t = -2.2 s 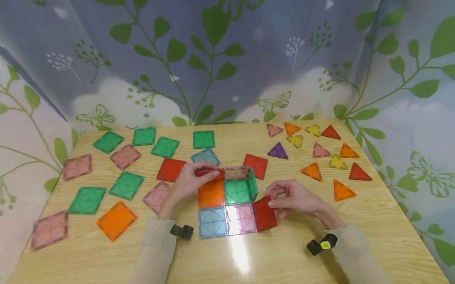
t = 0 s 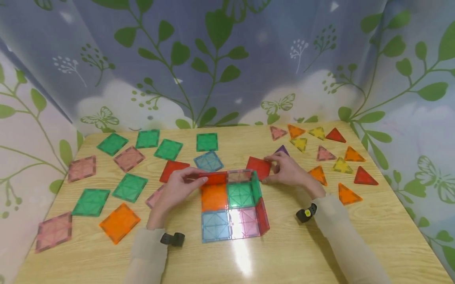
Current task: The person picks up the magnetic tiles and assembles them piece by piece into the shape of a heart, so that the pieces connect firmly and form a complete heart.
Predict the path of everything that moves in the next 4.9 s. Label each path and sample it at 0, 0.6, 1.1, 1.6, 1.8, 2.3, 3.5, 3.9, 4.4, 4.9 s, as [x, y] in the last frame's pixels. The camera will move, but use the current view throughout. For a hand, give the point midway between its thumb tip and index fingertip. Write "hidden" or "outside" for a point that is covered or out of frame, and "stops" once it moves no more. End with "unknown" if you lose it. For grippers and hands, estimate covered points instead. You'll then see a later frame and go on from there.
red square magnetic tile: [259, 169] [267, 167] [270, 157] [246, 165] [239, 171] [232, 180] [218, 235] [215, 236] [223, 237] [243, 235]
right hand: [262, 168] [270, 165] [277, 155] [256, 160] [247, 164] [241, 174] [228, 227] [225, 230] [234, 231] [251, 230]

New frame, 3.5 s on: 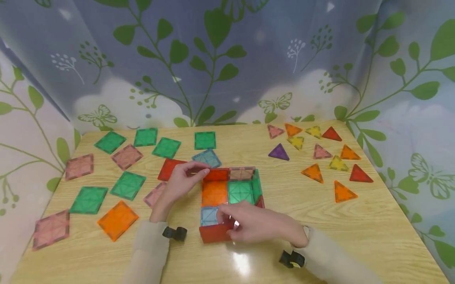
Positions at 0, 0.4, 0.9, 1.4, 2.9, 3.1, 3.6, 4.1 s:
red square magnetic tile: [216, 232] [213, 233] [221, 234] [240, 232] [247, 232] stops
pink square magnetic tile: [154, 196] [154, 196] [154, 196] [154, 196] [154, 196] [154, 196] [163, 196] [165, 198]
left hand: [210, 168] [210, 168] [210, 169] [210, 169] [192, 172] [176, 178] [160, 195] [165, 198]
right hand: [226, 224] [224, 226] [232, 228] [249, 227] [249, 168] [249, 168] [251, 169] [254, 170]

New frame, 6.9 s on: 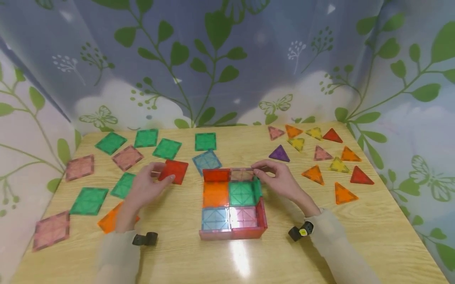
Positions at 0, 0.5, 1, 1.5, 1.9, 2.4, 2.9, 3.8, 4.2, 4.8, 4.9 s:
red square magnetic tile: [173, 172] [174, 172] [178, 173] [204, 187] stops
blue square magnetic tile: [207, 162] [207, 162] [207, 162] [207, 162] [207, 162] [204, 163] [179, 180] [192, 217] [198, 217] stops
left hand: [173, 169] [176, 171] [180, 171] [205, 189] [193, 169] [198, 164] [179, 183] [191, 222] [200, 225] [144, 204] [135, 206]

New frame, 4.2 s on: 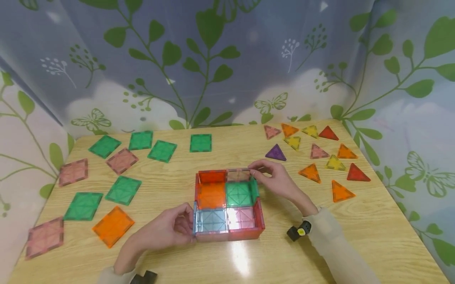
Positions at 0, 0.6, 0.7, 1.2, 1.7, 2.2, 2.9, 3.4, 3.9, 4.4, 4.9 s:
orange square magnetic tile: [113, 226] [113, 226] [113, 226] [113, 227] [111, 227] [151, 192] [209, 181] [212, 186] stops
green square magnetic tile: [124, 190] [124, 190] [124, 190] [124, 190] [124, 190] [124, 190] [124, 190] [124, 190] [124, 190] [124, 190] [116, 199]
left hand: [196, 227] [139, 207] [130, 210] [120, 222] [120, 218] [150, 182] [206, 169] [209, 174] [194, 167] [134, 173] [123, 192]

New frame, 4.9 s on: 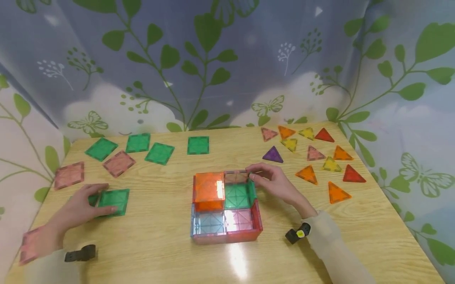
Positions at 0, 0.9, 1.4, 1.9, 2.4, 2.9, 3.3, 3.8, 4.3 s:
green square magnetic tile: [113, 202] [130, 183] [182, 165] [223, 164] [237, 175] [238, 182] stops
left hand: [119, 195] [124, 178] [173, 158] [213, 157] [229, 163] [230, 166] [229, 170] [232, 182] [227, 184]
right hand: [248, 172] [248, 173] [249, 177] [252, 191] stops

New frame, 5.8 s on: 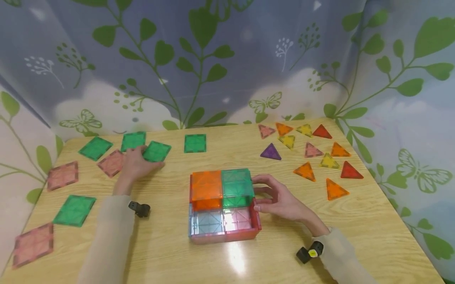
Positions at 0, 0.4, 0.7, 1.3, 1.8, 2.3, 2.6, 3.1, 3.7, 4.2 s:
green square magnetic tile: [156, 151] [156, 151] [169, 168] [204, 218] stops
green square magnetic tile: [74, 211] [74, 211] [74, 211] [74, 211] [74, 211] [74, 211] [74, 211] [74, 211] [74, 211] [84, 208]
left hand: [158, 153] [158, 153] [168, 170] [196, 220] [201, 221] [196, 217] [197, 217] [143, 182] [87, 197] [96, 201]

